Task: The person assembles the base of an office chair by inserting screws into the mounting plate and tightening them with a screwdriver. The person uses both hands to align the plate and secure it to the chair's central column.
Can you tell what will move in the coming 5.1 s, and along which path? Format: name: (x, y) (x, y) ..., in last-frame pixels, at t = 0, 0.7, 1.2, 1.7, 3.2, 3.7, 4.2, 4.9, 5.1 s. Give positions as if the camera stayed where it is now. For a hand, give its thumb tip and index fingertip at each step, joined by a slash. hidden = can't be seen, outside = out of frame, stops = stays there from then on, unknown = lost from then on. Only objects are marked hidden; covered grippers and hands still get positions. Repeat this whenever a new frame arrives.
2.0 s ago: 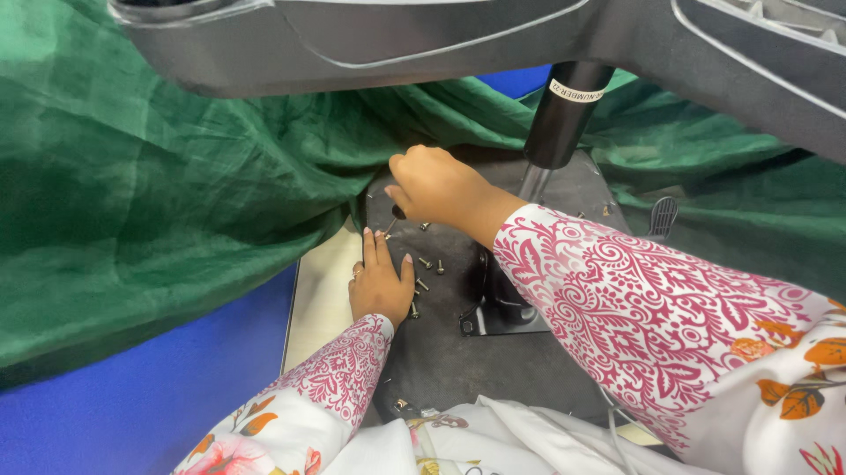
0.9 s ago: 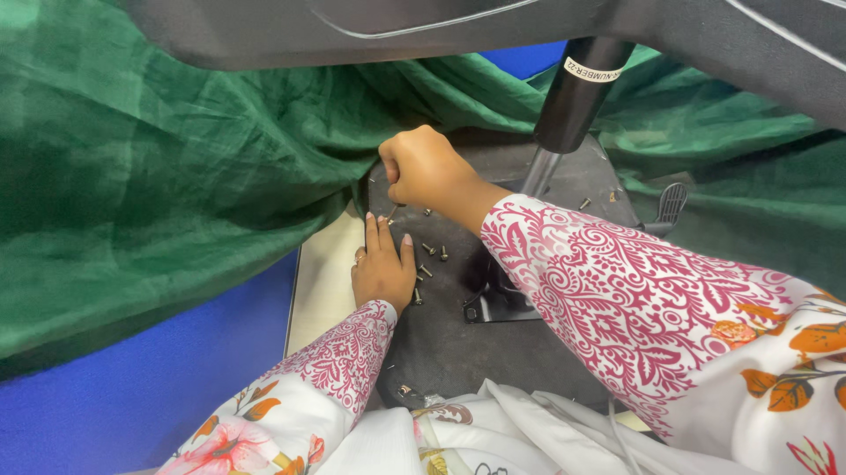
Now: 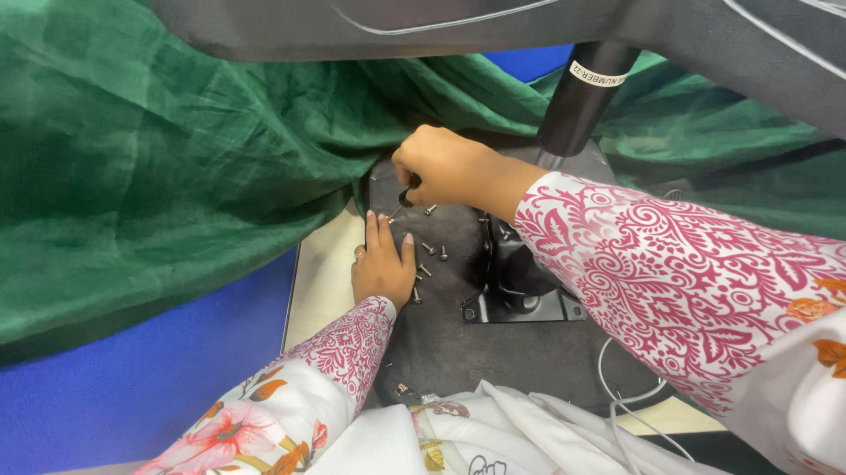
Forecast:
right hand: (413, 199)/(411, 183) (422, 192)/(411, 184) (415, 191)/(432, 181) (430, 203)/(425, 186) (391, 183)/(390, 177) (399, 198)/(392, 192) (401, 185)/(403, 176) (396, 196)/(395, 182) (390, 193)/(392, 181)

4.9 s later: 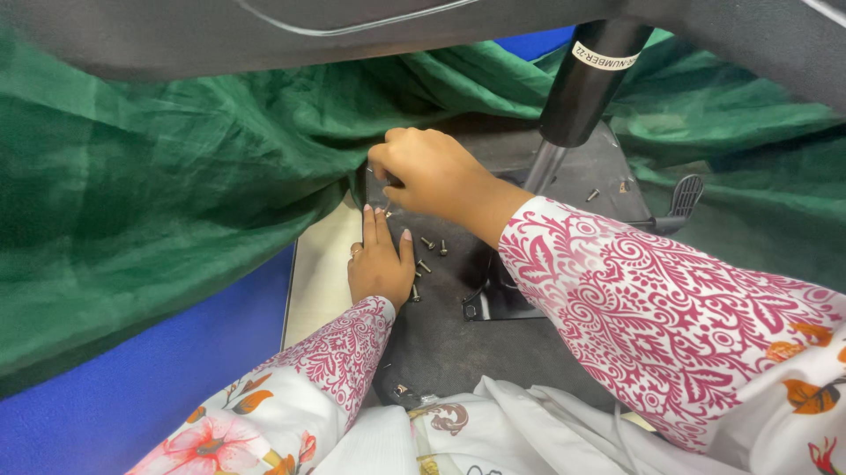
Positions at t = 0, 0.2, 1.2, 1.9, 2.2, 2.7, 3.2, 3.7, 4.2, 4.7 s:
black-handled screwdriver: (395, 185) (388, 184) (397, 182) (427, 199) (454, 195) (457, 200) stops
small silver screw: (387, 214) (388, 213) (386, 210) hidden hidden hidden hidden (375, 269) (380, 273) (370, 249)
left hand: (405, 236)/(376, 211) (405, 236)/(376, 210) (402, 236)/(374, 210) (414, 275)/(417, 260) (420, 287)/(417, 267) (423, 274)/(413, 273) (395, 253)/(380, 247) (389, 275)/(366, 276) (392, 277)/(369, 281) (368, 253)/(358, 248)
right hand: (391, 191)/(389, 176) (385, 188)/(386, 176) (408, 187)/(396, 176) (425, 194)/(444, 180) (463, 196)/(479, 185) (465, 202)/(482, 189) stops

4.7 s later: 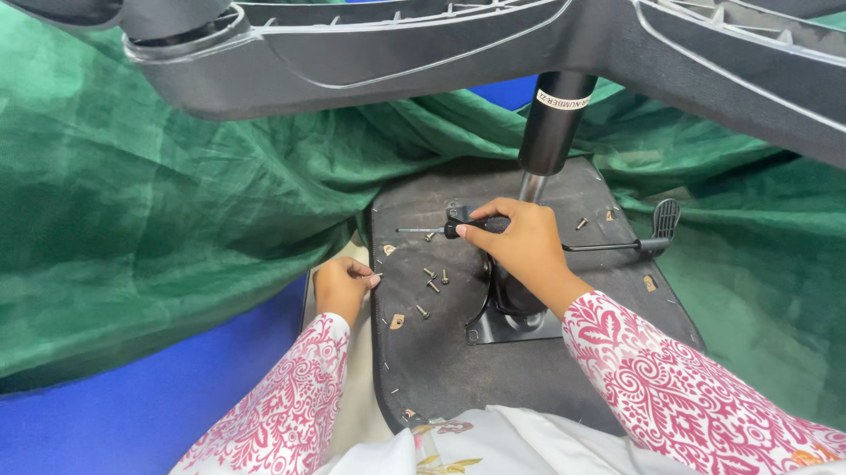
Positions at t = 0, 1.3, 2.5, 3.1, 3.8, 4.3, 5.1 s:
small silver screw: (378, 276) (401, 320) (397, 315) (396, 314) hidden hidden hidden
left hand: (376, 280)/(367, 275) (397, 324)/(411, 311) (406, 322)/(413, 298) (411, 318)/(406, 299) (404, 319)/(415, 297) (405, 316)/(416, 297) (404, 319)/(408, 302)

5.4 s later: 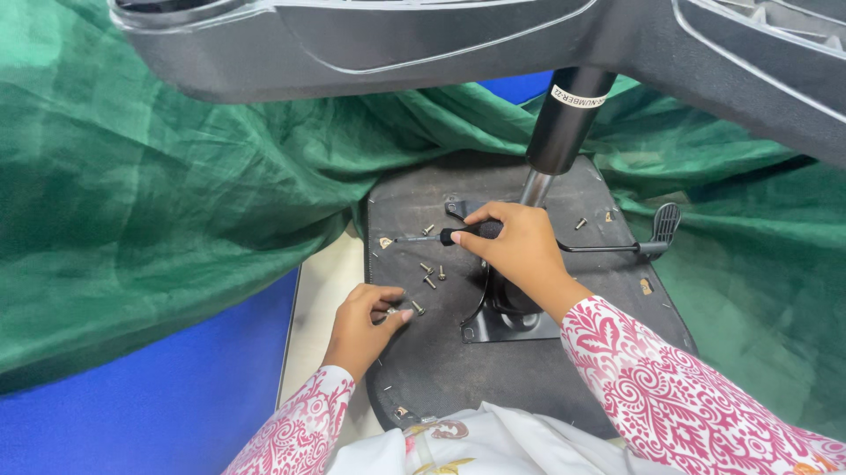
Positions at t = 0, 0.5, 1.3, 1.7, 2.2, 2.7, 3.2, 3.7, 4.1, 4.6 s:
left hand: (402, 317)/(399, 296) (401, 314)/(398, 298) (405, 313)/(399, 292) (404, 323)/(405, 296) (404, 315)/(402, 297) (402, 319)/(403, 302) (399, 315)/(396, 298) (394, 324)/(416, 306) (412, 328)/(418, 305) (414, 318)/(419, 300)

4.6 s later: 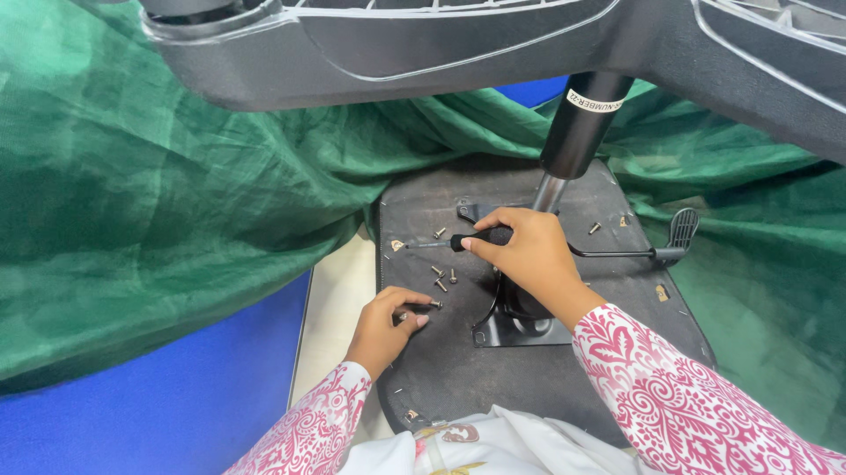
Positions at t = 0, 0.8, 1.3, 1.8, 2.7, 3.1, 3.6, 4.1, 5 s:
left hand: (425, 320)/(430, 302) (414, 327)/(413, 309) (411, 322)/(410, 304) (412, 324)/(412, 304) (410, 322)/(413, 305) (410, 323)/(412, 305) (410, 326)/(420, 308) (408, 329)/(420, 310) (412, 326)/(413, 305)

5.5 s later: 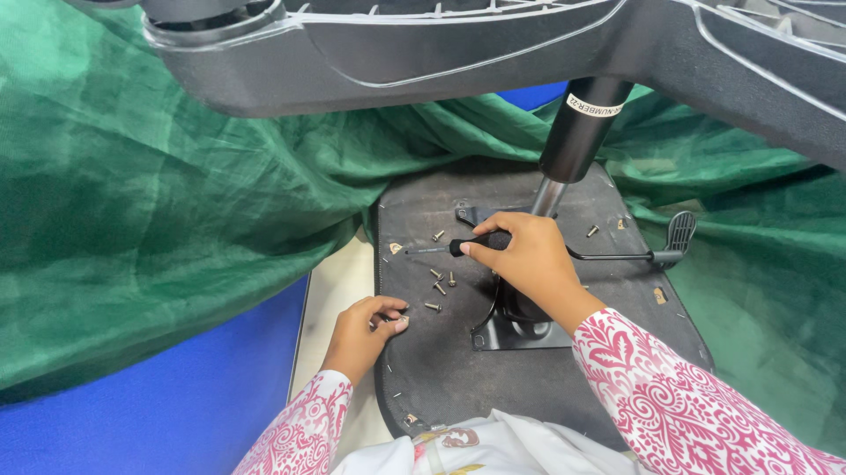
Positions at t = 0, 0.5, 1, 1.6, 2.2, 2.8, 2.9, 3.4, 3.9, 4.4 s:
left hand: (402, 327)/(403, 307) (399, 324)/(400, 309) (410, 331)/(408, 309) (419, 329)/(420, 314) (404, 331)/(403, 310) (407, 332)/(407, 309) (404, 333)/(403, 310) (416, 329)/(409, 309) stops

